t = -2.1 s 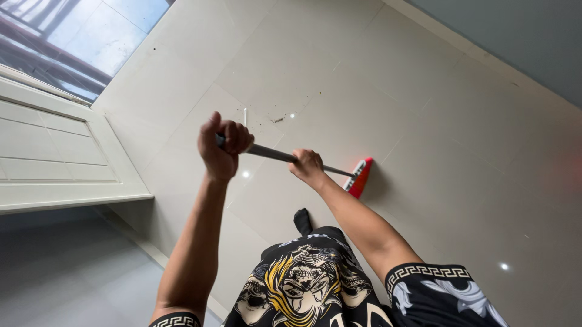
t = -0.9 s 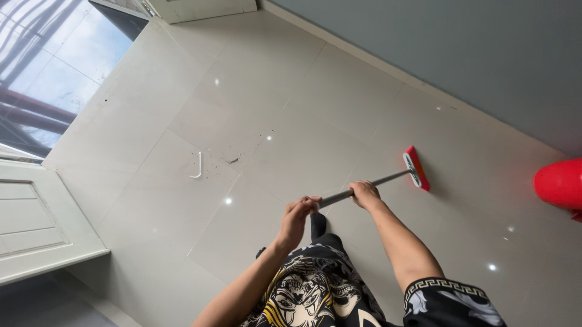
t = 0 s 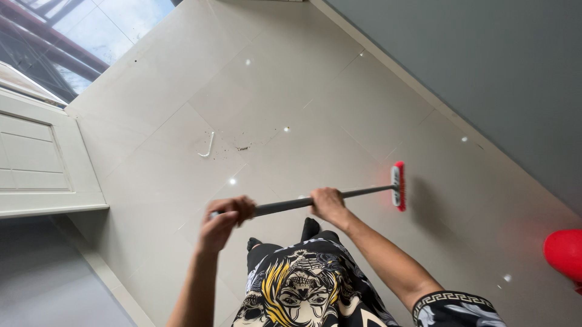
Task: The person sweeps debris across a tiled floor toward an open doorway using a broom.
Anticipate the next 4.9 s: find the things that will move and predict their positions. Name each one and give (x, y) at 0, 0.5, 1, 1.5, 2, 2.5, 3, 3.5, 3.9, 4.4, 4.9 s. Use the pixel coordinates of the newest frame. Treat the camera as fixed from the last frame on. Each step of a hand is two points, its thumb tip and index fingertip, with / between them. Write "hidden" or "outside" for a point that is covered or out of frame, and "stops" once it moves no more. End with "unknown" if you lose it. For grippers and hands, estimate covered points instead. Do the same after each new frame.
red broom with grey handle: (346, 193) (363, 163) (255, 150) (342, 154) (448, 131) (350, 87) (318, 111) (405, 78) (333, 70) (334, 114) (297, 124)
left hand: (232, 217)/(226, 225) (294, 179)/(294, 190) (102, 163)/(123, 188) (191, 128)/(193, 147) (398, 126)/(394, 134) (266, 89)/(274, 113) (144, 201)/(178, 215) (345, 88)/(347, 101) (285, 92)/(289, 117) (179, 166)/(201, 177) (180, 119)/(184, 142)
right hand: (317, 204)/(318, 206) (338, 176)/(338, 171) (233, 171)/(234, 161) (305, 167)/(316, 164) (420, 146)/(421, 143) (318, 125)/(321, 118) (287, 151)/(288, 144) (380, 109)/(378, 106) (317, 112)/(314, 108) (305, 153)/(303, 146) (281, 149)/(284, 142)

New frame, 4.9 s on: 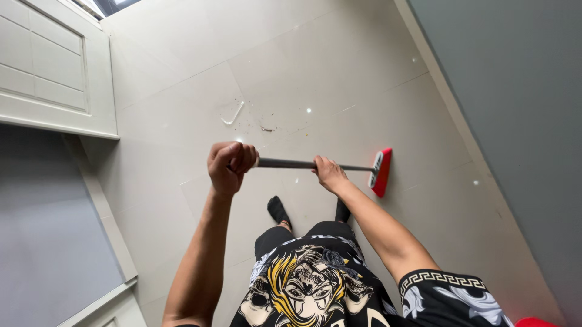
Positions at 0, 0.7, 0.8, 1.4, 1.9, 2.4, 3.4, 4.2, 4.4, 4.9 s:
red broom with grey handle: (345, 167) (236, 143) (277, 151) (407, 109) (324, 71) (418, 89) (305, 54) outside outside outside
left hand: (233, 144)/(228, 166) outside (72, 137)/(83, 158) (335, 121)/(328, 136) (209, 82)/(227, 101) (296, 50)/(292, 78) (137, 89)/(157, 123) outside outside (281, 19)/(288, 43)
right hand: (312, 169)/(317, 164) (215, 150)/(220, 144) (252, 155)/(257, 149) (382, 132)/(379, 126) (288, 107)/(289, 103) (366, 112)/(367, 107) (273, 102)/(271, 97) (359, 43)/(357, 37) (316, 57)/(314, 51) (323, 38)/(321, 34)

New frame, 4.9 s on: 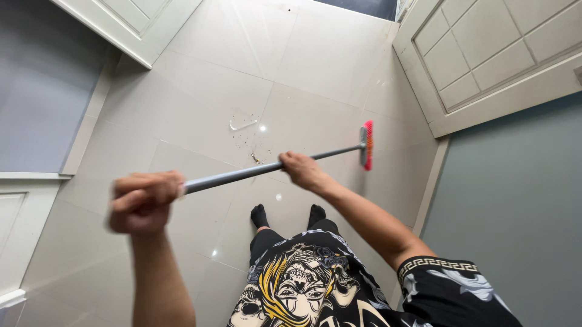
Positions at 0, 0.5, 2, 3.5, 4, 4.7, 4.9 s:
red broom with grey handle: (315, 157) (329, 140) (324, 81) (280, 85) outside outside outside
left hand: (139, 194)/(143, 207) (255, 184)/(259, 202) (249, 119)/(254, 123) (213, 151)/(198, 164) (341, 41)/(344, 54) (294, 1)/(293, 22) (327, 13)/(332, 29)
right hand: (285, 167)/(286, 162) (313, 158)/(312, 153) (308, 118)/(306, 113) (267, 131)/(265, 126) (359, 31)/(353, 29) (328, 41)/(327, 35) (351, 30)/(348, 27)

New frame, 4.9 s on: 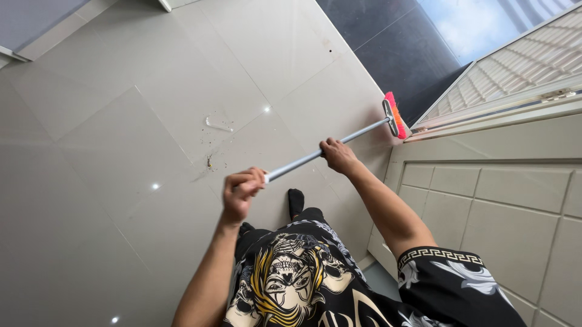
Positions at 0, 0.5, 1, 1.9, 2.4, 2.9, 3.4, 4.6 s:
red broom with grey handle: (346, 139) (258, 168) (163, 214) (296, 111) (202, 118) (336, 75) (244, 86) (224, 82)
left hand: (249, 186)/(248, 198) (114, 209)/(114, 227) outside (206, 160)/(210, 178) outside (266, 108)/(270, 121) (151, 151)/(154, 170) (151, 150)/(163, 159)
right hand: (320, 154)/(321, 149) (236, 176)/(242, 171) (146, 225)/(155, 215) (287, 134)/(284, 132) (192, 160)/(193, 150) (323, 102)/(322, 100) (238, 127)/(237, 122) (233, 118)/(227, 117)

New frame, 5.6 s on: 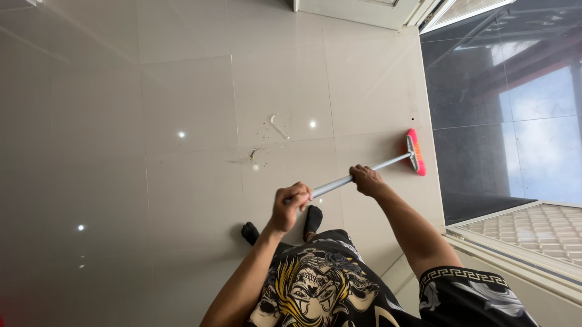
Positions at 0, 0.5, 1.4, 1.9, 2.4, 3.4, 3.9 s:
red broom with grey handle: (376, 168) (242, 157) (233, 123) (207, 112) (177, 122) (154, 148) (179, 131)
left hand: (305, 196)/(300, 210) (53, 200)/(50, 215) (123, 178)/(131, 198) (67, 196)/(74, 210) (100, 188)/(105, 205) (107, 218)/(107, 238) (86, 217)/(83, 227)
right hand: (353, 178)/(352, 175) (219, 171)/(223, 167) (236, 146)/(234, 142) (212, 138)/(209, 133) (199, 148)/(193, 141) (183, 170)/(178, 161) (196, 149)/(195, 142)

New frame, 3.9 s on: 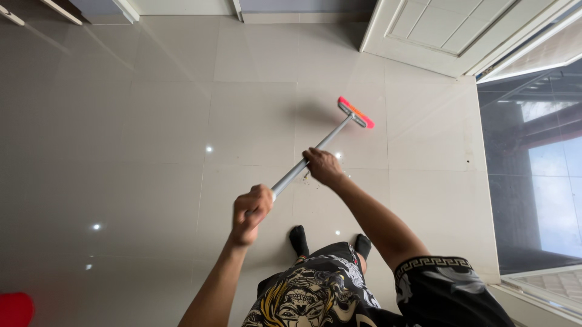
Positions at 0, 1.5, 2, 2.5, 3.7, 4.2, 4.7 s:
red broom with grey handle: (320, 145) (387, 201) (344, 226) (401, 321) outside (242, 275) outside
left hand: (267, 210)/(256, 220) (325, 205)/(313, 220) (171, 218)/(185, 226) (324, 294)/(312, 302) (218, 271)/(217, 283) (48, 269)/(74, 282) (179, 266)/(159, 272)
right hand: (306, 165)/(306, 158) (363, 207)/(358, 204) (296, 220)/(299, 214) (362, 292)/(363, 289) (285, 296)/(289, 294) (225, 252)/(224, 247) (234, 286)/(242, 284)

